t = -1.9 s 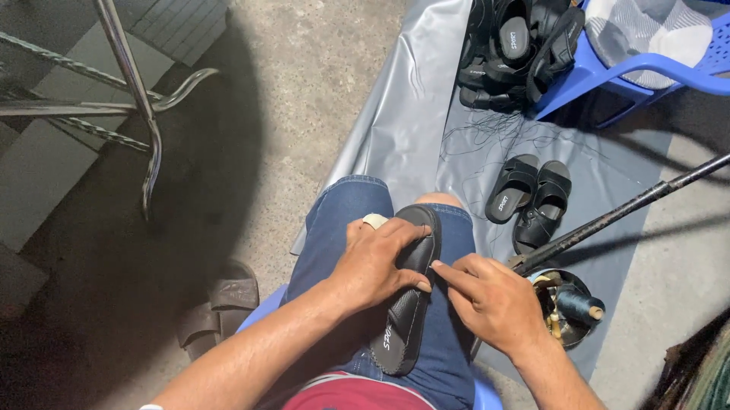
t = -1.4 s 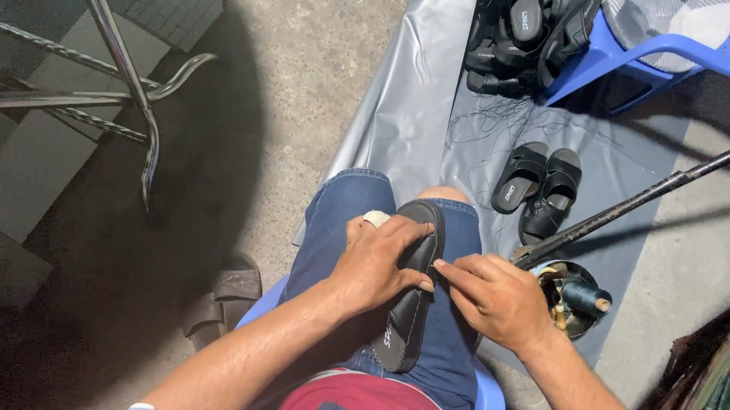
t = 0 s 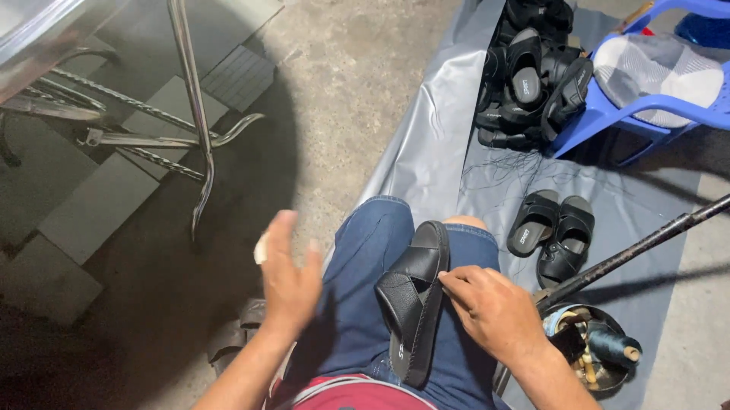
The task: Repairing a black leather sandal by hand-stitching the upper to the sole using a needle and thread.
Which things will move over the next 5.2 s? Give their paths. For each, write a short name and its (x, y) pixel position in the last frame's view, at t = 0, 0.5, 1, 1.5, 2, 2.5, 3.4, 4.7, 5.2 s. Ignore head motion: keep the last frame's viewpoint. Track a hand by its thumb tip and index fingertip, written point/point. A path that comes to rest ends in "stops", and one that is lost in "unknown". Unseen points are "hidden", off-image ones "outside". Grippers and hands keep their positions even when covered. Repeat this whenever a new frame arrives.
wooden-handled stitching awl: hidden hidden hidden hidden hidden hidden hidden (477, 277) (491, 285)
black sewing thread: hidden hidden hidden (412, 287) (409, 279) (411, 277) hidden (443, 271) (451, 277)
left hand: (316, 252)/(302, 224) (382, 294)/(394, 284) (424, 309)/(430, 308) (412, 295)/(400, 275) (417, 290)/(404, 269) (419, 287)/(403, 276) (438, 296)/(440, 264) (432, 276)/(434, 273) (430, 274)/(436, 274)
right hand: (448, 298)/(442, 278) (444, 292)/(440, 278) (446, 289)/(440, 275) (448, 281)/(442, 276) (441, 276)/(442, 276) (433, 271)/(434, 270) (487, 308)/(453, 274) (447, 270)/(442, 257) (464, 280)/(463, 286)

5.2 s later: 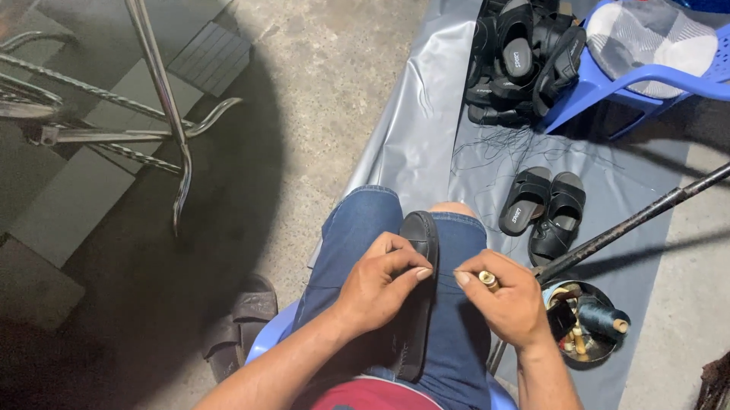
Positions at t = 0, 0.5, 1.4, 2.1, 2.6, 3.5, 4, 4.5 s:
wooden-handled stitching awl: (487, 279) (481, 293) (465, 293) (472, 294) (476, 301) (443, 272) (438, 272) (436, 269)
black sewing thread: (445, 272) (437, 286) (415, 280) (417, 285) (412, 285) hidden hidden hidden
left hand: (423, 271)/(429, 270) (416, 293)/(420, 291) (384, 291)/(373, 289) (408, 312)/(394, 286) (367, 296)/(376, 289) (433, 255)/(421, 249) (430, 245)/(419, 254) (437, 253)/(429, 252)
right hand: (459, 275)/(458, 281) (450, 284)/(451, 296) (445, 287)/(442, 279) (444, 287)/(438, 281) (445, 295)/(441, 287) (470, 293)/(442, 271) (464, 288)/(439, 269) (453, 293)/(440, 268)

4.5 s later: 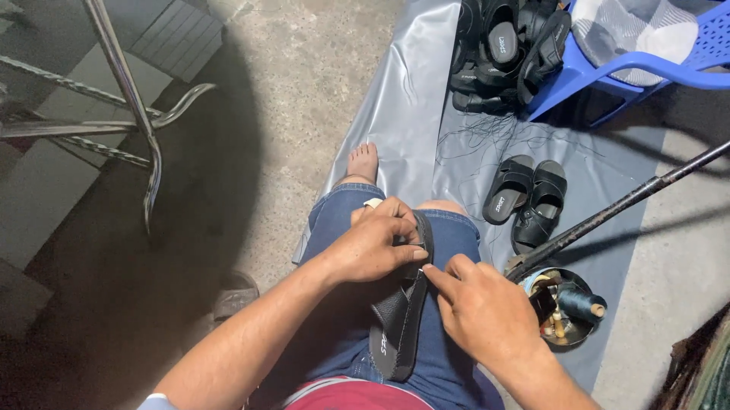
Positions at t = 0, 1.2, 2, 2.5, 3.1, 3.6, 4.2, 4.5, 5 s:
wooden-handled stitching awl: (423, 269) hidden hidden hidden hidden hidden (461, 284) stops
black sewing thread: hidden hidden hidden (391, 284) (312, 317) (438, 258) (423, 277) (423, 288) (408, 285)
left hand: (424, 254)/(415, 252) (372, 327)/(379, 328) (403, 322)/(408, 319) (394, 298)/(376, 278) (399, 290)/(380, 279) (388, 293)/(386, 282) (415, 281)/(419, 276) (408, 307)/(411, 294) (398, 314)/(404, 304)
right hand: (440, 294)/(427, 267) (429, 276)/(432, 276) (432, 277)/(432, 276) (430, 273)/(426, 271) (412, 269)/(414, 271) (495, 281)/(457, 250) (437, 285)/(426, 271) (441, 286)/(442, 286) (679, 264)/(680, 252)

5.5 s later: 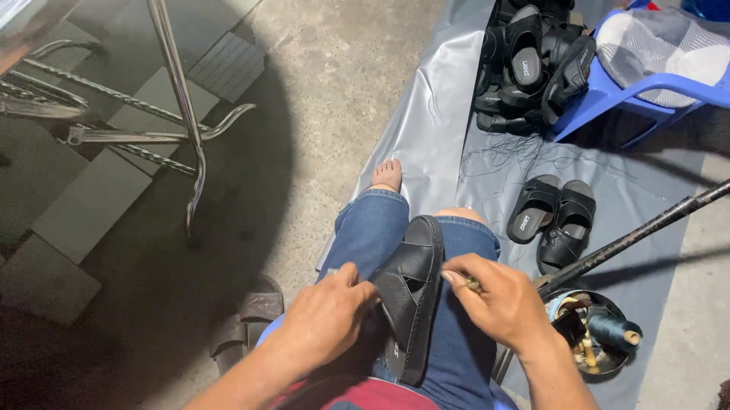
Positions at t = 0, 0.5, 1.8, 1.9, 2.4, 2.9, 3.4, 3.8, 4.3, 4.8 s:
wooden-handled stitching awl: (471, 284) (476, 286) (460, 280) (457, 280) (445, 273) (443, 271) hidden hidden hidden hidden
left hand: (368, 308)/(370, 307) (396, 306)/(390, 282) (426, 294)/(428, 232) (425, 289)/(426, 236) (424, 287)/(429, 231) (425, 287)/(435, 232) (435, 290)/(440, 234) (434, 291)/(440, 235) (423, 289)/(422, 233) (378, 313)/(381, 308)
right hand: (450, 279)/(447, 274) (449, 277)/(444, 274) (469, 293)/(444, 271) (468, 291)/(444, 271) (469, 290)/(441, 269) (469, 289)/(442, 268) (458, 288)/(444, 267) (456, 277)/(444, 267) (439, 279)/(445, 273) (456, 287)/(441, 270)

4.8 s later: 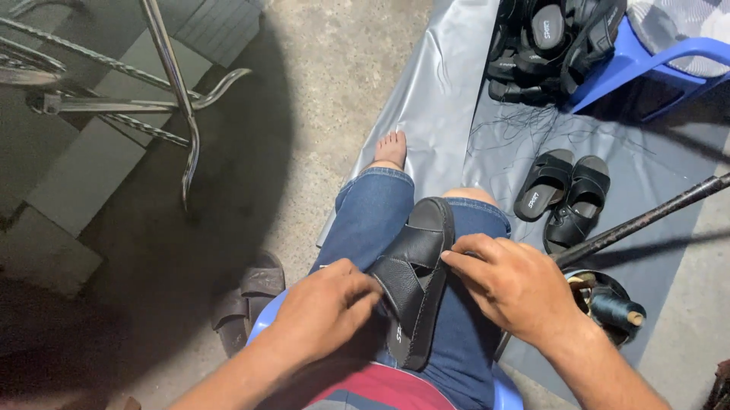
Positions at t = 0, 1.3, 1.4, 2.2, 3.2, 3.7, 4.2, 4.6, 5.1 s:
black leather sandal: (414, 282) (423, 297) (421, 292) (418, 292) (422, 292) (419, 289) (417, 289) (416, 301) (409, 290)
wooden-handled stitching awl: hidden hidden hidden hidden (498, 276) (471, 289) (532, 287) (482, 272) (479, 272)
black sewing thread: hidden hidden hidden hidden (450, 259) (432, 287) (459, 286) (435, 277) (410, 268)
left hand: (377, 301)/(381, 295) (416, 278)/(399, 262) (415, 275)/(396, 262) (411, 279)/(400, 267) (437, 269)/(444, 260) (416, 299)/(423, 291) (397, 288)/(390, 272) (375, 358)/(385, 368) (383, 292)/(381, 277)
right hand: (461, 275)/(446, 257) (446, 259)/(439, 257) (441, 260)/(435, 259) (468, 278)/(453, 267) (460, 265)/(453, 261) (450, 287)/(448, 290) (521, 275)/(531, 241) (454, 263)/(452, 262) (449, 266)/(446, 262)

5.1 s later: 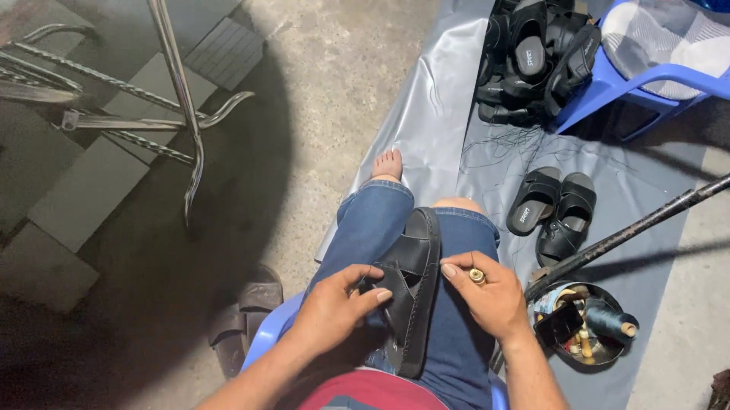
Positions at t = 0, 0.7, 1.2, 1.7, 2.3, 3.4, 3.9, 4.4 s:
wooden-handled stitching awl: (476, 274) (489, 273) (445, 261) hidden hidden hidden hidden hidden
left hand: (385, 293)/(383, 280) (278, 243)/(261, 250) (425, 246)/(423, 239) (444, 247)/(438, 244) (413, 252)/(424, 233) (381, 322)/(380, 325) (421, 295)/(427, 289) (415, 287)/(397, 267)
right hand: (447, 269)/(444, 266) (491, 280)/(472, 257) (469, 278)/(442, 258) (460, 277)/(451, 257) (445, 269)/(445, 256) (438, 256)/(447, 258) (454, 262)/(459, 257) (451, 259)/(440, 260)

